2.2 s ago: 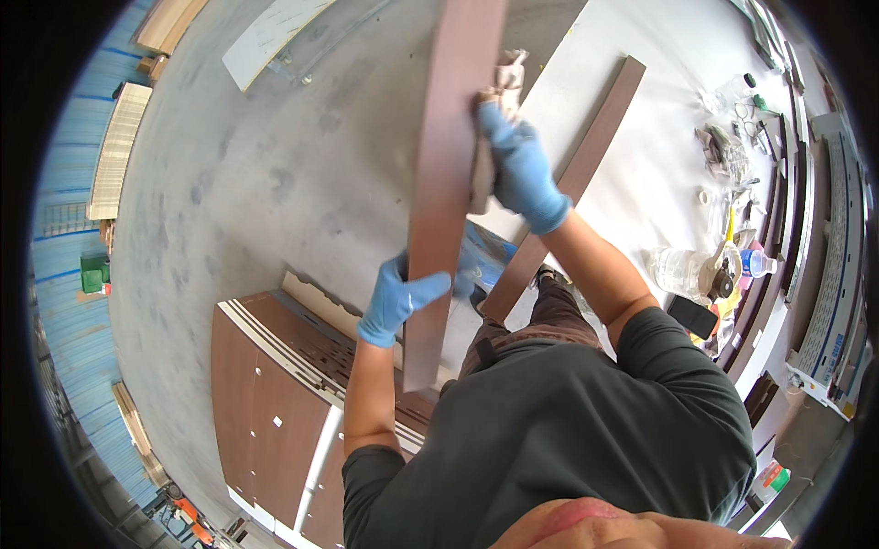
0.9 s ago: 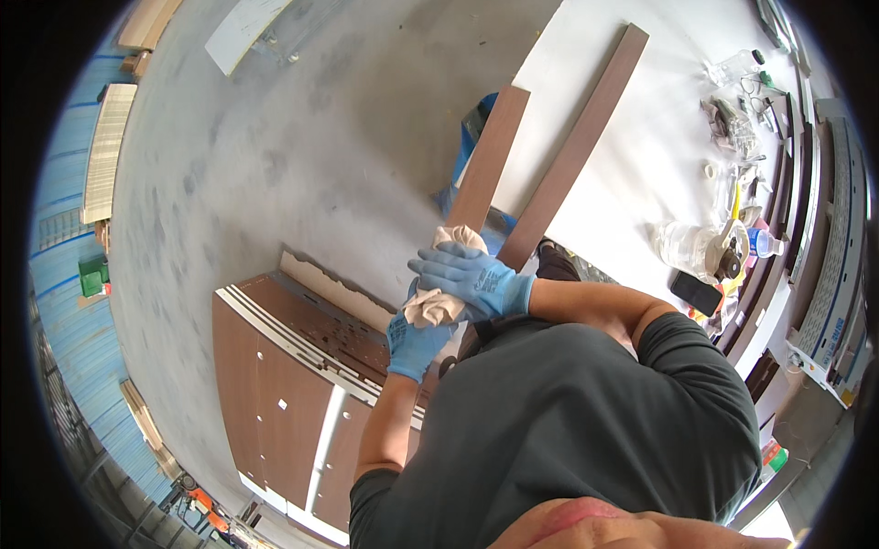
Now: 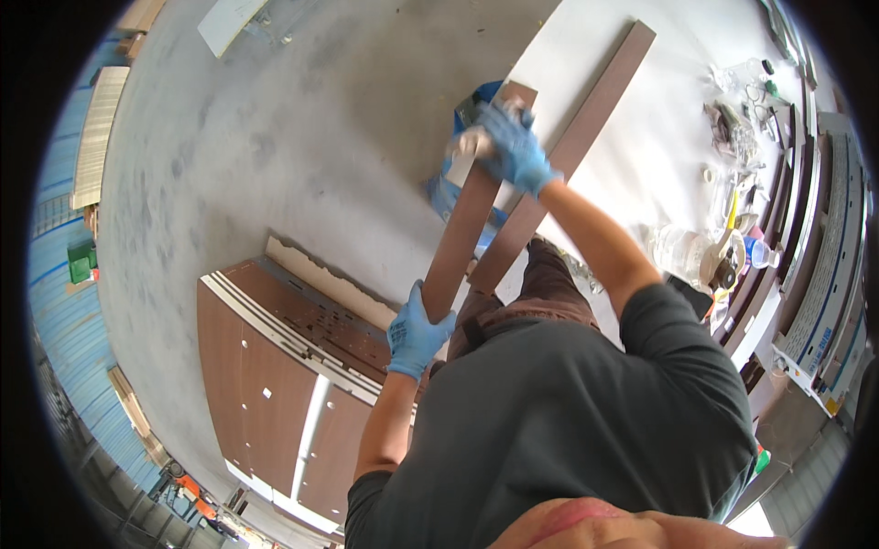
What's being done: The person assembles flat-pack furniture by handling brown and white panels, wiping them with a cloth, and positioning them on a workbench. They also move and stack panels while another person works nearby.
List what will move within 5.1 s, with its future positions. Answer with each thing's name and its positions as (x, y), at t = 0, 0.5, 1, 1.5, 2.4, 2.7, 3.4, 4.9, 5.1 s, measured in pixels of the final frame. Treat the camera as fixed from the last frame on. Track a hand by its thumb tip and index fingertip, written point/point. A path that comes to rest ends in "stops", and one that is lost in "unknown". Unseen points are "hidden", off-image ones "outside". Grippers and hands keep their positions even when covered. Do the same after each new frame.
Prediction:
narrow brown wooden plank: (474, 199) (469, 180) (319, 191) (324, 294) (335, 387) (331, 395) (333, 394) (314, 426) (310, 435)
beige wiping cloth: (478, 137) (619, 109) (616, 170) stops
left hand: (451, 314)/(418, 282) (427, 329)/(394, 293) (279, 309)/(304, 224) (149, 366)/(135, 344) (315, 405)/(315, 400) (317, 414)/(317, 410) (320, 414)/(319, 411) (342, 422)/(340, 436) unknown
right hand: (486, 155)/(477, 123) (608, 123)/(627, 98) (393, 339)/(381, 274) (492, 342)/(480, 296) (380, 358)/(355, 335) (357, 323)/(364, 312) (352, 325)/(361, 320) (328, 384)/(330, 375) (326, 398)/(326, 390)

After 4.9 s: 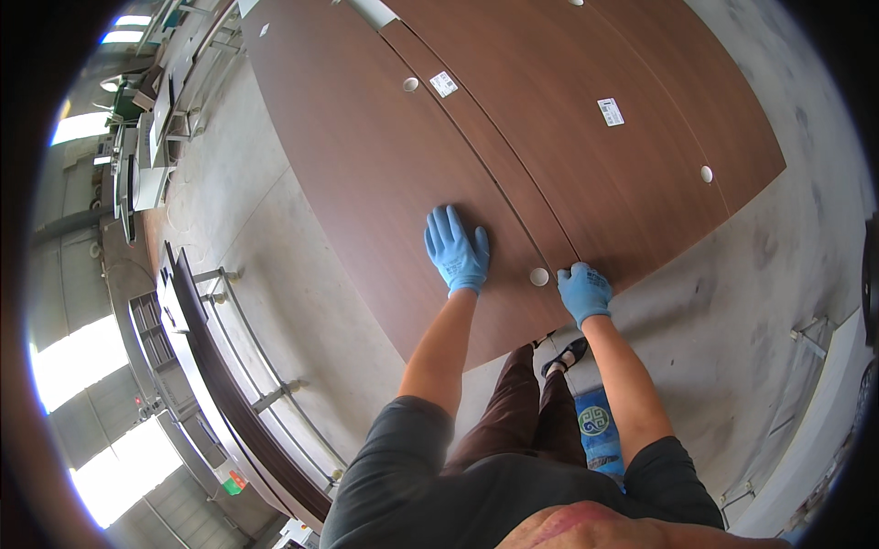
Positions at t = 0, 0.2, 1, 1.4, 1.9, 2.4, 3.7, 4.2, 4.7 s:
narrow brown wooden plank: (474, 124) (454, 97) (405, 44) (393, 35) stops
right hand: (563, 269)/(572, 277) (542, 244)/(552, 250) (476, 153)/(483, 144) (505, 254)/(507, 232) (604, 458)/(615, 453) outside outside outside outside

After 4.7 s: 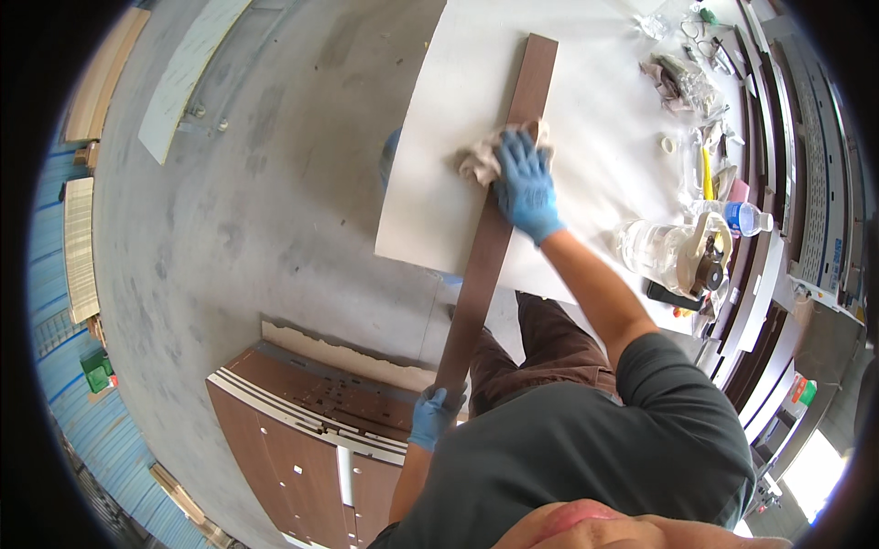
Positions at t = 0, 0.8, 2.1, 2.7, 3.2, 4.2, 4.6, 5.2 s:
narrow brown wooden plank: (493, 226) (492, 245) (471, 256) (478, 219) (487, 220) (488, 216) (485, 218) (478, 236)
beige wiping cloth: (494, 154) (460, 315) (451, 383) (497, 299) (526, 335) (455, 305) (455, 234) (432, 388)
left hand: (441, 388)/(447, 381) (401, 382)/(450, 364) (393, 360)/(461, 347) (440, 330)/(475, 314) (457, 363)/(469, 336) (398, 359)/(448, 340) (387, 367)/(445, 340) (372, 369)/(436, 344)
right hand: (498, 174)/(500, 137) (471, 331)/(455, 314) (472, 410)/(448, 398) (508, 332)/(498, 303) (551, 351)/(537, 332) (467, 323)/(448, 304) (454, 269)/(440, 252) (455, 383)/(446, 381)

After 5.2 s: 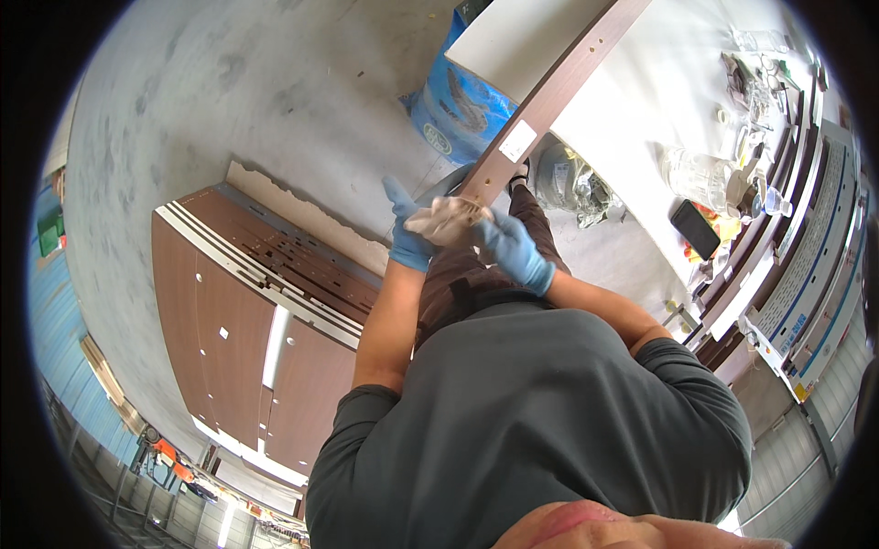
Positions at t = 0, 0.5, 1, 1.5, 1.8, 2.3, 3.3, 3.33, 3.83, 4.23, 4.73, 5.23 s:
narrow brown wooden plank: (567, 77) (575, 77) (577, 72) (524, 134) (530, 124) (529, 118) (268, 205) (271, 219) (286, 346) (278, 343) stops
beige wiping cloth: (449, 220) (455, 213) (561, 104) outside (647, 12) outside (666, 45) (666, 45) (666, 45) hidden hidden hidden
left hand: (382, 180)/(468, 174) (395, 184)/(472, 183) (463, 226)/(472, 209) (417, 283)/(425, 267) (411, 278)/(417, 269) (406, 282)/(410, 273) (351, 288)/(345, 251) (328, 291)/(318, 252) (289, 329)/(289, 320) (279, 340)/(279, 333) (278, 336)/(280, 329) (295, 355)/(300, 372)
right hand: (483, 218)/(469, 215) (466, 229)/(456, 203) (545, 151)/(549, 115) (618, 5)/outside (638, 28)/(642, 14) (658, 4)/(668, 5) (321, 169)/(314, 153) (309, 189)/(301, 172) (356, 247)/(348, 229) (344, 223)/(360, 215) (314, 228)/(323, 227) (318, 241)/(328, 236)

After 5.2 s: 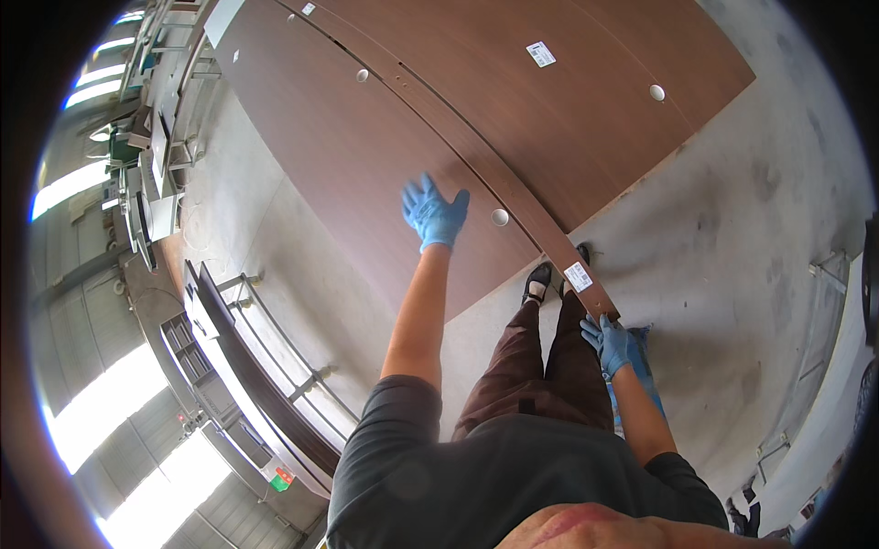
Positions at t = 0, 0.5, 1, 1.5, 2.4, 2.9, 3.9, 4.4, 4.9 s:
narrow brown wooden plank: (486, 165) (459, 135) (443, 121) (451, 130) (462, 134) (469, 135) (476, 140) (476, 140) hidden
left hand: (464, 195)/(426, 180) (469, 212)/(417, 190) (472, 213)/(420, 190) (472, 211)/(419, 189) (520, 224)/(497, 181) (523, 228)/(495, 181) (520, 223)/(499, 179) (503, 203)/(484, 163) (679, 267)/(671, 229)
right hand: (603, 314)/(597, 312) (585, 285)/(582, 287) (544, 237)/(544, 248) (552, 236)/(552, 246) (546, 235)/(547, 246) (543, 233)/(546, 242) (538, 227)/(532, 236) (620, 314)/(615, 312) (664, 381)/(656, 380)

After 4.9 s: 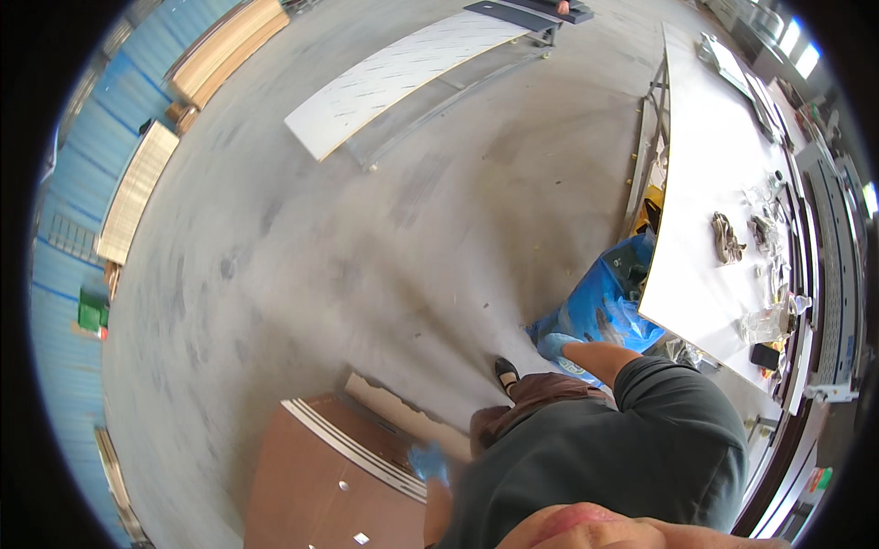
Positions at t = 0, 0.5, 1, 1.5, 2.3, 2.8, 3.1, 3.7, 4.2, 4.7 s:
left hand: (434, 439)/(417, 446) (394, 352)/(389, 359) (416, 191)/(414, 200) (456, 188)/(448, 197) (486, 124)/(477, 134) (486, 128)/(475, 137) (493, 126)/(483, 135) (539, 131)/(530, 140) (540, 133)/(528, 139) (566, 115)/(555, 121)
right hand: (539, 353)/(546, 351) (527, 302)/(531, 304) (547, 258)/(549, 265) (577, 194)/(579, 204) (570, 165)/(570, 174) (571, 178)/(573, 188) (568, 171)/(568, 180) (610, 188)/(609, 197) (613, 184)/(612, 193) (620, 168)/(621, 178)

